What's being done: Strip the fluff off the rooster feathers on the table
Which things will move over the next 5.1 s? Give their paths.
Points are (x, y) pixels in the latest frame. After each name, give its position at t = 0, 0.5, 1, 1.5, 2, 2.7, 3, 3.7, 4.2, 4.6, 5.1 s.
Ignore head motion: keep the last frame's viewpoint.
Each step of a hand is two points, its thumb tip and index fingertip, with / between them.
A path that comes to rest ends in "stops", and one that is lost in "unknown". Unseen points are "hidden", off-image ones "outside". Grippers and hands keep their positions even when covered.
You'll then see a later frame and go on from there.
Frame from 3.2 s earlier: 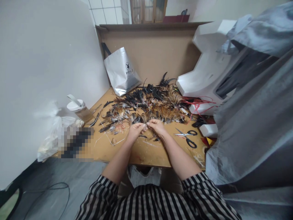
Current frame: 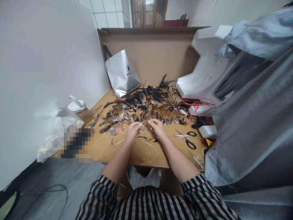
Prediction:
small bunch of brown rooster feathers: (145, 122) (146, 123) (146, 123) (145, 123) (146, 123) (148, 123) (158, 120) (162, 119) hidden hidden hidden
bunch of brown feathers with grey fluff: hidden hidden hidden hidden hidden hidden (137, 122) (137, 122) (137, 122) (137, 122) (132, 125)
left hand: (141, 124)/(141, 123) (145, 126)/(144, 126) (144, 126)/(145, 127) (144, 126)/(144, 126) (146, 127)/(146, 127) (146, 126)/(147, 125) (144, 125)/(145, 124) (140, 124)/(142, 122) (125, 120)/(127, 119) (115, 120)/(117, 119) (120, 120)/(122, 120)
right hand: (149, 121)/(149, 123) (146, 124)/(149, 127) (146, 124)/(148, 126) (145, 124)/(148, 126) (147, 125)/(149, 126) (149, 123)/(151, 126) (161, 119)/(163, 123) (165, 117)/(165, 119) (164, 117)/(162, 114) (149, 120)/(148, 118) (132, 126)/(135, 127)

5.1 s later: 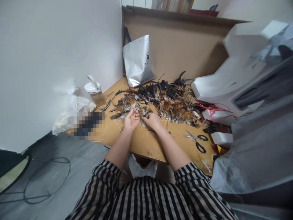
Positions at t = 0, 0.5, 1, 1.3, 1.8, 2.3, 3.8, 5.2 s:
bunch of brown feathers with grey fluff: (143, 117) (147, 117) stops
left hand: (133, 110)/(135, 110) (141, 113)/(141, 112) (150, 119)/(148, 118) (148, 118)/(146, 116) (148, 117)/(146, 116) (148, 118)/(147, 116) (149, 120)/(148, 119) (147, 117)/(146, 117)
right hand: (143, 118)/(146, 120) (150, 115)/(150, 117) (151, 115)/(152, 116) (152, 115)/(153, 113) (150, 115)/(150, 117) (149, 116)/(150, 118) (151, 115)/(150, 112) (151, 117)/(151, 117)

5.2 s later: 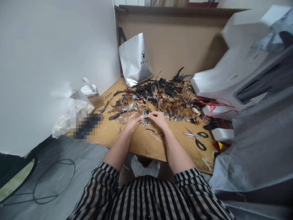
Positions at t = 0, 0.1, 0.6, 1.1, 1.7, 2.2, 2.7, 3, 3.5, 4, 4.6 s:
left hand: (144, 117)/(143, 116) (144, 117)/(143, 117) (144, 117)/(144, 117) (145, 118)/(145, 114) (144, 127)/(145, 124) (145, 118)/(146, 115) (147, 122)/(149, 123) (147, 122)/(148, 124) (146, 119)/(146, 120) (147, 119)/(147, 121) (143, 119)/(143, 118)
right hand: (148, 116)/(148, 116) (147, 118)/(147, 118) (146, 115)/(148, 118) (147, 115)/(146, 116) (146, 126)/(145, 125) (148, 114)/(152, 118) (146, 119)/(151, 121) (146, 119)/(151, 121) (149, 113)/(149, 112) (150, 112)/(150, 112) (149, 113)/(150, 114)

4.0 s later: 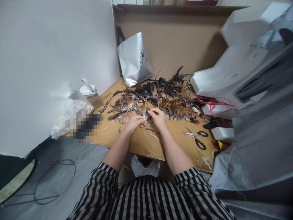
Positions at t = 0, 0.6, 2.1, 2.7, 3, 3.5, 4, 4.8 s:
bunch of brown feathers with grey fluff: (144, 114) (144, 114) (143, 113) (143, 113) (142, 114) (142, 113) (136, 111) (139, 113)
left hand: (146, 119)/(146, 121) (142, 119)/(143, 118) (146, 119)/(146, 120) (147, 119)/(147, 120) (140, 114)/(141, 113) (142, 115)/(143, 114) (137, 113)/(137, 111) (140, 114)/(140, 114)
right hand: (149, 111)/(149, 112) (148, 112)/(150, 114) (145, 115)/(146, 118) (145, 116)/(147, 118) (145, 113)/(144, 115) (143, 118)/(141, 118) (154, 114)/(155, 116) (157, 121)/(155, 123)

